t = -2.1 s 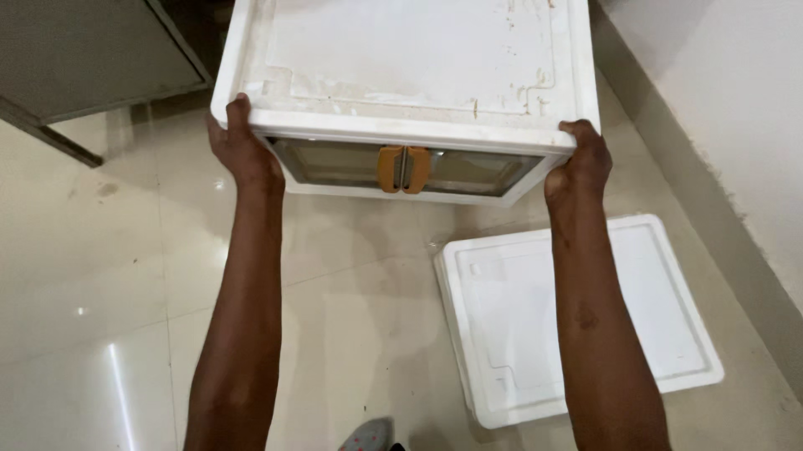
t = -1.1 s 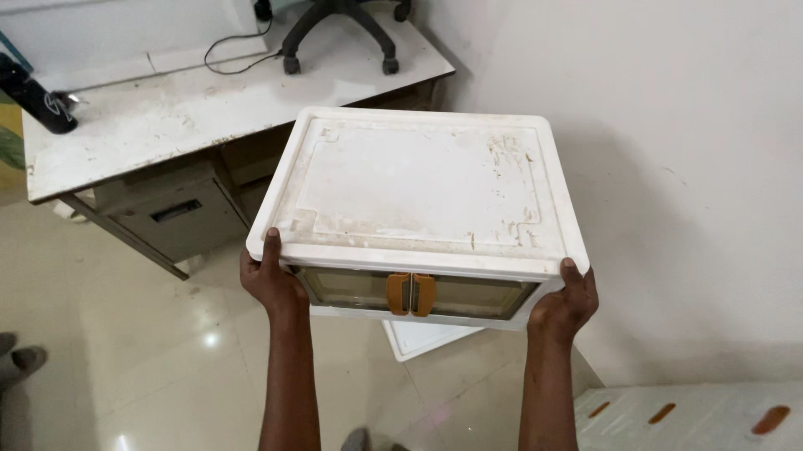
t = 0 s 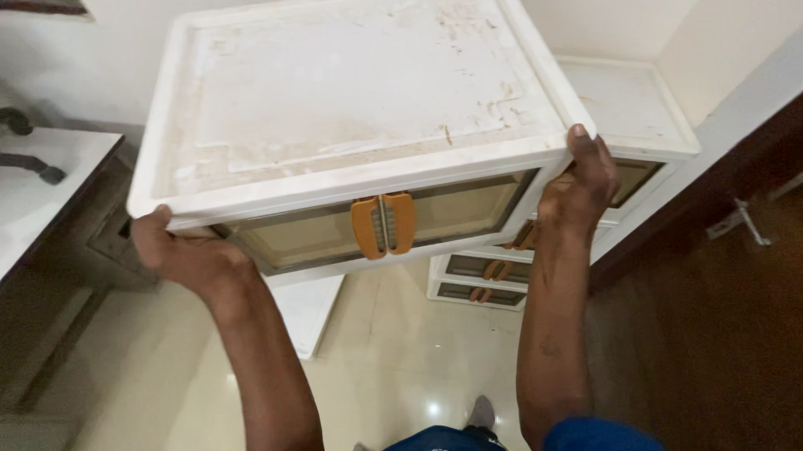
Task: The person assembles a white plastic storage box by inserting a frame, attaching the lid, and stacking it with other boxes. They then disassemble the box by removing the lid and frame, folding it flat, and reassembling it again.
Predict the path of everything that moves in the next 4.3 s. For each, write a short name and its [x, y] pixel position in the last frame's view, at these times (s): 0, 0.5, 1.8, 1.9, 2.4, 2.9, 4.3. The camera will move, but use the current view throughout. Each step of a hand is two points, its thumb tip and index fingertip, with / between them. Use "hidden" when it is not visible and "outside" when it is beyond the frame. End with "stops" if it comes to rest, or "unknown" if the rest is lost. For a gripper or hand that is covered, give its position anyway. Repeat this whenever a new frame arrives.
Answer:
white storage box with orange handles: [358, 132] [396, 92] outside [589, 2] [593, 21] [587, 43] [385, 132]
left hand: [150, 208]/[159, 187] [149, 182]/[160, 186] [337, 38]/[341, 43] [332, 34]/[335, 43] [369, 59]/[341, 36] [404, 132]/[374, 112] [441, 187]/[420, 148]
right hand: [578, 132]/[572, 118] [648, 79]/[629, 73] outside outside [798, 65]/outside [753, 112]/[783, 88] [574, 187]/[595, 150]

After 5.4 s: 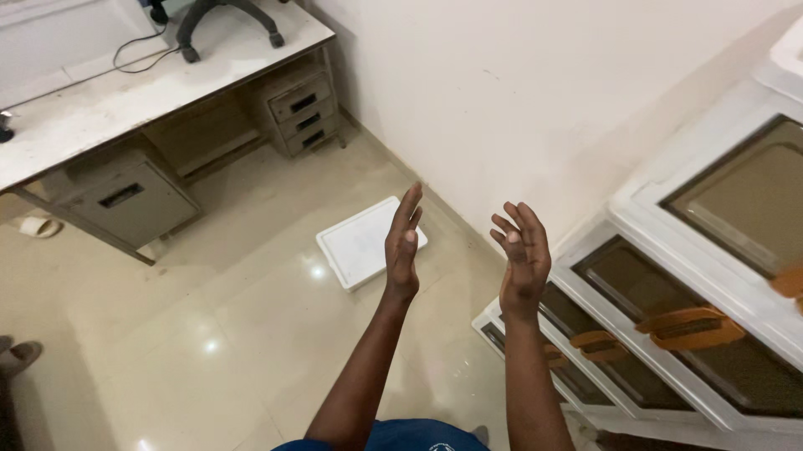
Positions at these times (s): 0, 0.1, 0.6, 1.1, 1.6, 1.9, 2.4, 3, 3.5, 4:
white plastic lid: [369, 241] [369, 241] [369, 241] [369, 241] [369, 241] [369, 241] [369, 241] [369, 241] [416, 262] [410, 264]
left hand: [411, 231]/[411, 187] [387, 232]/[387, 187] [314, 242]/[315, 204] [318, 226]/[316, 197] [315, 227]/[317, 212] [323, 249]/[325, 234] [346, 283]/[348, 270] [356, 290]/[357, 278] stops
right hand: [511, 234]/[521, 205] [490, 231]/[498, 202] [443, 223]/[451, 196] [404, 207]/[409, 187] [371, 210]/[377, 199] [374, 229]/[382, 218] [399, 269]/[408, 259] [413, 295]/[419, 295] [420, 305]/[423, 309] [415, 301]/[416, 308]

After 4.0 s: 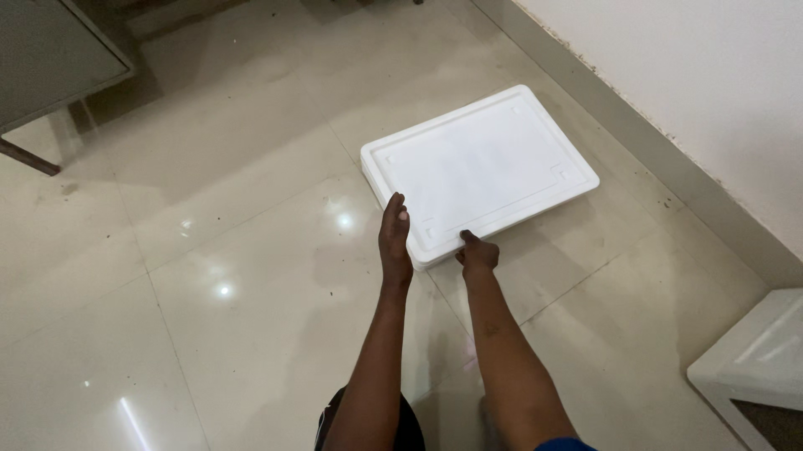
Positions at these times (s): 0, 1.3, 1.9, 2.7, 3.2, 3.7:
white plastic lid: [477, 173] [441, 155] [257, 202] [58, 321] outside outside
left hand: [405, 211]/[398, 193] [381, 204]/[378, 186] [263, 224]/[256, 201] [52, 288]/[54, 257] [64, 274]/[89, 252] [108, 194]/[133, 184]
right hand: [462, 232]/[463, 243] [446, 202]/[449, 200] [322, 234]/[323, 221] [187, 299]/[188, 292] [166, 254]/[164, 255] [222, 190]/[220, 187]

